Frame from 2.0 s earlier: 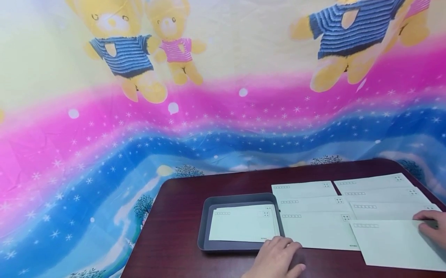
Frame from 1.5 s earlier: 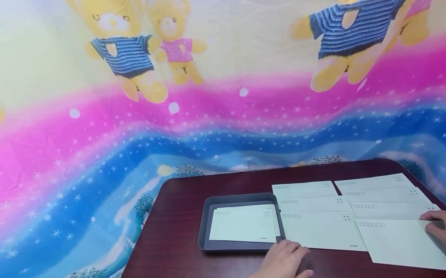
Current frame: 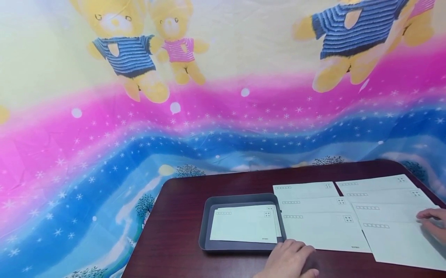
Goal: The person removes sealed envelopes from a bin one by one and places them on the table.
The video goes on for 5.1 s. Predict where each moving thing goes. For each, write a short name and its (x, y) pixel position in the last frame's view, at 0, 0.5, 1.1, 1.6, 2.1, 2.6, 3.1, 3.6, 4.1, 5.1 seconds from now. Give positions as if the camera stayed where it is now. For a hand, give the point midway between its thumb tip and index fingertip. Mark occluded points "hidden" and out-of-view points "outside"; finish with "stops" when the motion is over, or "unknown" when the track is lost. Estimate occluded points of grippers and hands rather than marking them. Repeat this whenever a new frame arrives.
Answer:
left hand: (319, 261) (315, 256) (311, 252) (306, 248) (300, 245) (293, 242) (286, 239) (278, 238) (270, 238) (258, 239)
right hand: (425, 218) (408, 216) (391, 218) (379, 221) (368, 225) (357, 227) (346, 228) (335, 230) (326, 233) (301, 236)

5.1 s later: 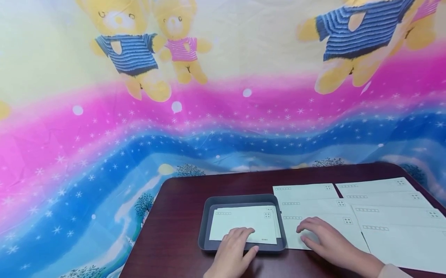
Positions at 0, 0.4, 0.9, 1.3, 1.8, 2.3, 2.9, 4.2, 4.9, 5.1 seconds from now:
left hand: (258, 240) (253, 238) (246, 236) (242, 234) (238, 230) (236, 228) (235, 227) unknown
right hand: (302, 237) (293, 234) (277, 234) (267, 232) (259, 229) (256, 227) (255, 226) (252, 214) (250, 210) (250, 208)

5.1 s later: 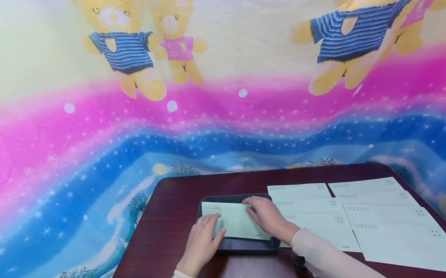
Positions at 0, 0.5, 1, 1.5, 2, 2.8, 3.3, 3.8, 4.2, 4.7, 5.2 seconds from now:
pale green envelope: (236, 220) (238, 217) (240, 215) (244, 214) (249, 214) (264, 215) (275, 219) (294, 228) (304, 235) (320, 248) (330, 260)
left hand: (225, 223) (225, 221) (225, 221) (228, 223) (230, 223) (236, 224) (243, 231) (246, 234) (251, 236) (258, 239) (267, 244)
right hand: (245, 208) (248, 204) (252, 203) (256, 202) (261, 201) (281, 203) (292, 206) (306, 212) (317, 220) (331, 230) (340, 242)

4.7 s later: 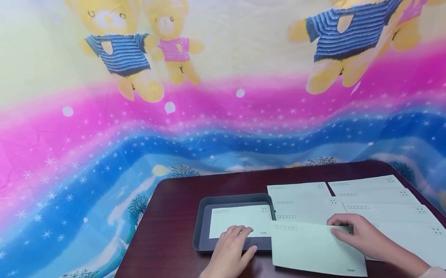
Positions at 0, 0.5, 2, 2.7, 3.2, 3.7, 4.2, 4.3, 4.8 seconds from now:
pale green envelope: (317, 248) (327, 260) (342, 238) stops
left hand: (257, 239) (266, 244) (266, 243) (246, 235) (232, 230) (229, 228) stops
right hand: (331, 229) (339, 241) (313, 223) (275, 223) (256, 217) (250, 219) (251, 218) (251, 218) (251, 212)

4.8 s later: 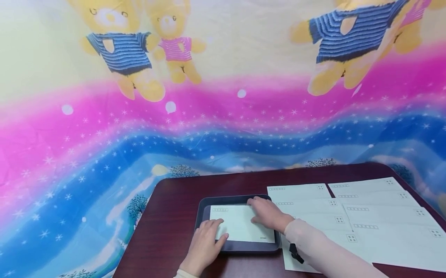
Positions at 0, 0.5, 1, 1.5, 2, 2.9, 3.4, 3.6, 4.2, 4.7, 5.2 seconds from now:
pale green envelope: (241, 223) (240, 222) (240, 217) (240, 214) (241, 213) (251, 210) (258, 208) (262, 208) (275, 210) (289, 215) (301, 218)
left hand: (227, 228) (226, 229) (225, 227) (226, 225) (226, 224) (234, 226) (238, 227) (239, 227) (245, 229) (251, 232) (260, 233)
right hand: (251, 213) (249, 209) (249, 206) (249, 204) (251, 203) (264, 199) (272, 197) (277, 198) (292, 200) (306, 203) (317, 206)

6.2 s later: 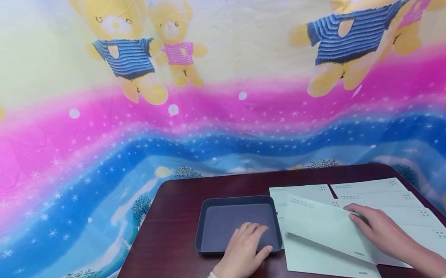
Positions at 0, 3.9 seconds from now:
left hand: (273, 239) (322, 264)

